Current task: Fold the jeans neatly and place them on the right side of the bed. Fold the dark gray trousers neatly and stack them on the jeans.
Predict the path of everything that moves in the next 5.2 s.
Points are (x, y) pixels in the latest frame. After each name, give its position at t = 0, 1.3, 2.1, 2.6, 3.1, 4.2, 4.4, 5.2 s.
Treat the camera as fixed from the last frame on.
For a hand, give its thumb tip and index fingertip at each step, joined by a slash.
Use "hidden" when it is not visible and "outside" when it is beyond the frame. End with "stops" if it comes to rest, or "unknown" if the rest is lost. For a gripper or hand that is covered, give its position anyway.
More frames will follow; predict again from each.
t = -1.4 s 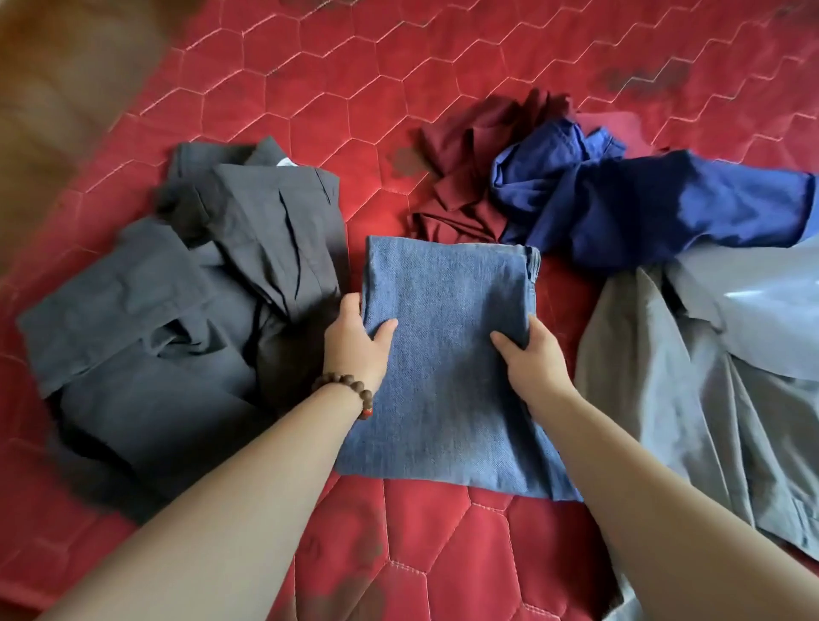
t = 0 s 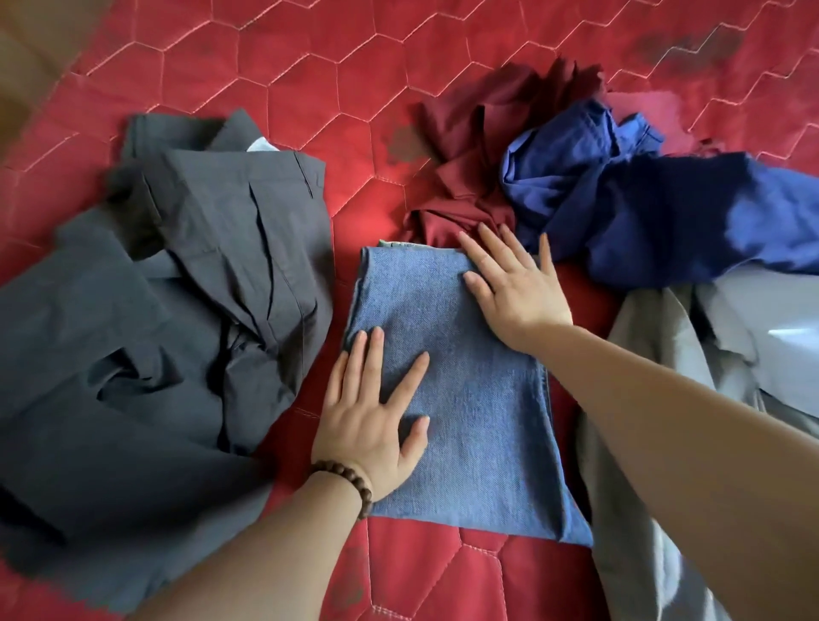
blue denim jeans: (458, 391) (454, 454) outside outside outside outside hidden hidden
dark gray trousers: (160, 346) (160, 346) (160, 346) (160, 346) (160, 346) (160, 346) (160, 346) (250, 375)
left hand: (419, 418)/(419, 352) (419, 478)/(419, 424) outside outside outside outside/(198, 566) outside (289, 555)/(259, 441)
right hand: (468, 272)/(464, 236) (537, 497)/(554, 426) outside outside outside outside/(492, 575) outside/(290, 510) (296, 527)/(289, 492)

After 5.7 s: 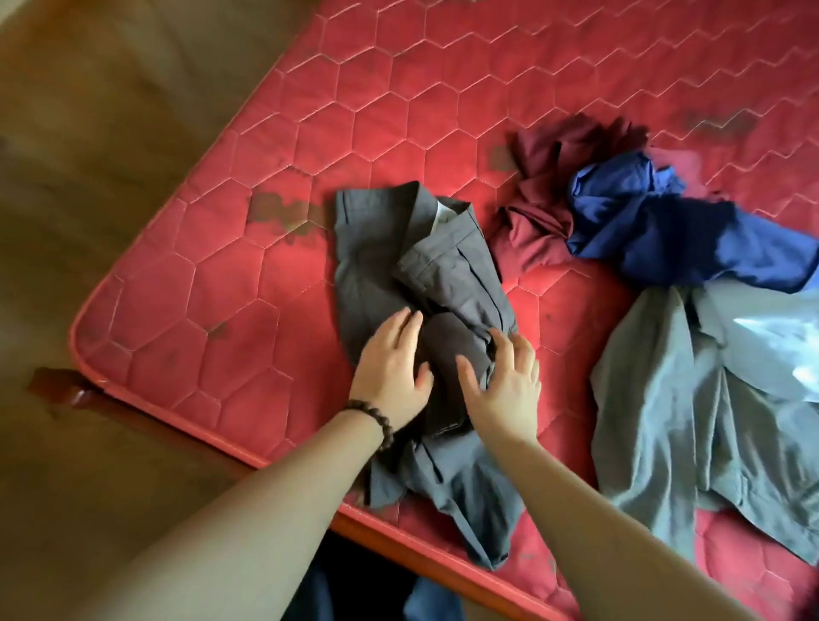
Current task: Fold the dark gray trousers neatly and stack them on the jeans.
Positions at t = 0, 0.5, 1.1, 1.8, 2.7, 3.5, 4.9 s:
dark gray trousers: (435, 352) (431, 360) (712, 295) hidden hidden hidden hidden
left hand: (422, 363)/(414, 314) (406, 304)/(393, 247) unknown
right hand: (460, 360)/(491, 331) (461, 261)/(456, 257) unknown

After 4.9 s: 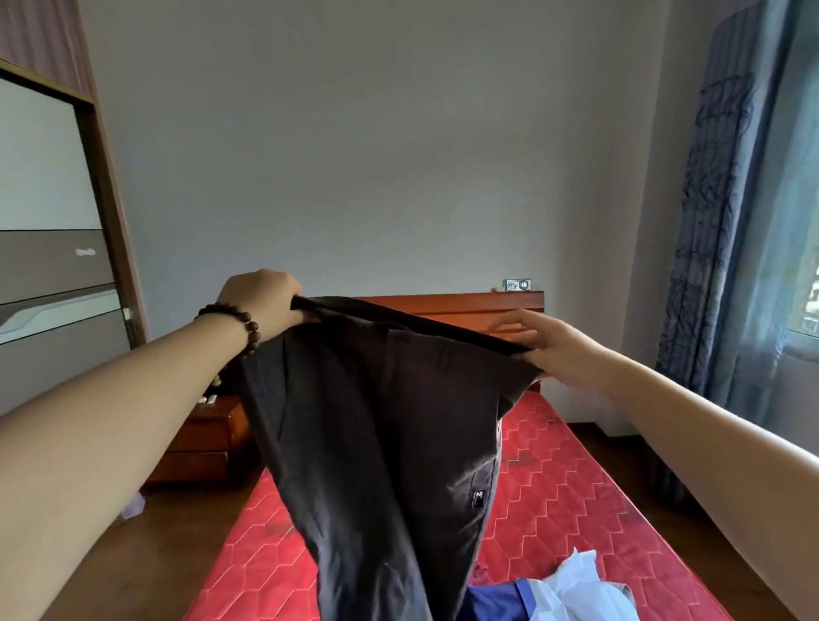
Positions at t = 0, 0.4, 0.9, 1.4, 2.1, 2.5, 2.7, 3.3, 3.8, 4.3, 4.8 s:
dark gray trousers: (390, 448) (385, 444) (385, 452) (410, 456) (460, 576) outside hidden hidden hidden hidden hidden
left hand: (320, 304)/(284, 312) (304, 309)/(266, 323) (296, 339)/(255, 326) (263, 330)/(264, 319) (234, 355)/(258, 375) (532, 499)/(567, 517) outside/(603, 590) unknown
right hand: (514, 362)/(487, 336) (502, 340)/(470, 328) (522, 340)/(526, 342) (564, 304)/(562, 293) (680, 332)/(672, 355) (577, 541)/(571, 537) (707, 545)/outside unknown

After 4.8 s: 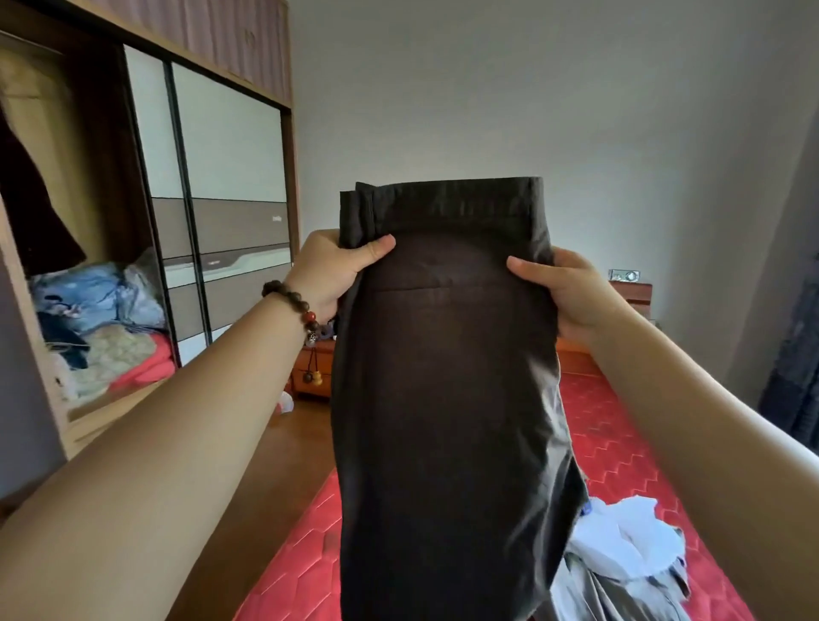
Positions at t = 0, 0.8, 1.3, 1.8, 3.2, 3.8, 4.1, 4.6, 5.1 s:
dark gray trousers: (450, 403) (365, 426) (378, 453) (409, 607) (409, 607) (409, 607) (409, 607) (409, 607) (374, 538)
left hand: (394, 235)/(388, 237) (350, 363)/(343, 362) (365, 405)/(359, 405) (382, 452)/(373, 444) (381, 526)/(382, 506) outside/(359, 599) outside outside (337, 591)/(337, 603)
right hand: (505, 266)/(496, 259) (406, 375)/(408, 373) (411, 410)/(418, 411) (421, 453)/(432, 441) (386, 524)/(396, 509) (360, 619)/(368, 598) outside outside (381, 598)/(379, 612)

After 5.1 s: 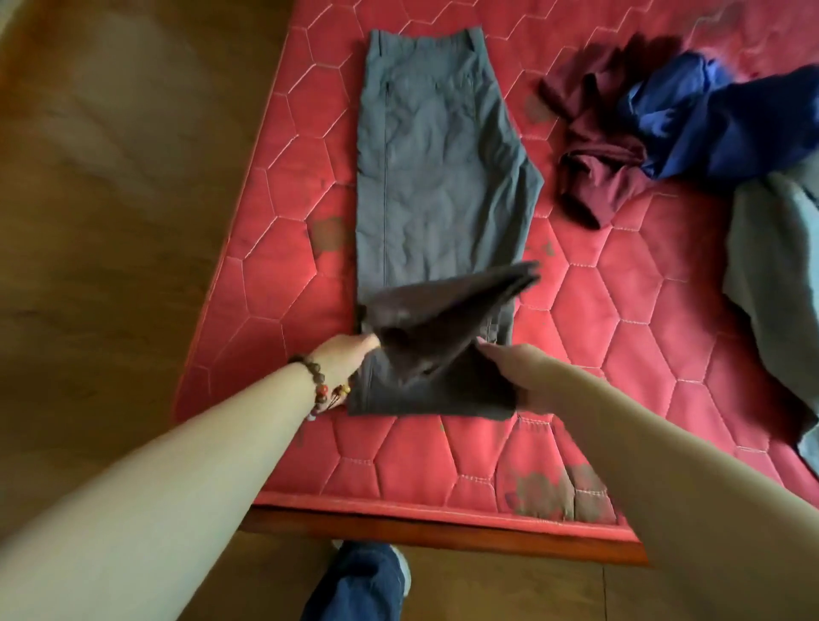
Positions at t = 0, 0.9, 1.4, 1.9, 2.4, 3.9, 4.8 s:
dark gray trousers: (442, 237) (438, 277) (439, 264) (442, 270) (441, 271) (439, 246) (439, 246)
left hand: (378, 339)/(385, 361) (384, 289)/(373, 284) (381, 188)/(383, 180) (385, 193)/(384, 177) (391, 153)/(388, 156) (420, 299)/(414, 261) (427, 168)/(416, 134)
right hand: (473, 341)/(473, 362) (475, 316)/(492, 285) (483, 220)/(486, 213) (461, 208)/(460, 209) (467, 170)/(484, 170) (427, 306)/(431, 271) (448, 207)/(448, 175)

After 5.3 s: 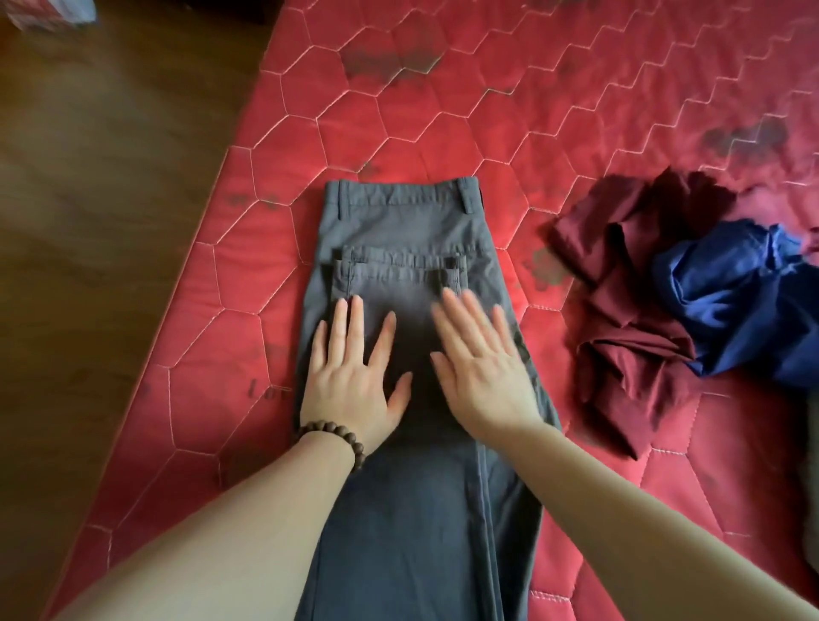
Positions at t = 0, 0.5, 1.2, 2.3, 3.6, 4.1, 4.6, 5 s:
dark gray trousers: (416, 410) (416, 410) (416, 410) (416, 410) (414, 391) (418, 392) (406, 390) (410, 388)
left hand: (402, 373)/(383, 318) (401, 378)/(382, 331) (414, 380)/(382, 322) (391, 618)/(388, 530) (330, 498)/(344, 472) (330, 458)/(336, 440) (310, 404)/(296, 422) (317, 420)/(292, 442)
right hand: (438, 351)/(436, 304) (355, 304)/(325, 277) (386, 262)/(387, 225) (402, 593)/(410, 517) (501, 537)/(475, 549) (474, 477)/(475, 465) (472, 384)/(478, 393) (495, 434)/(515, 451)

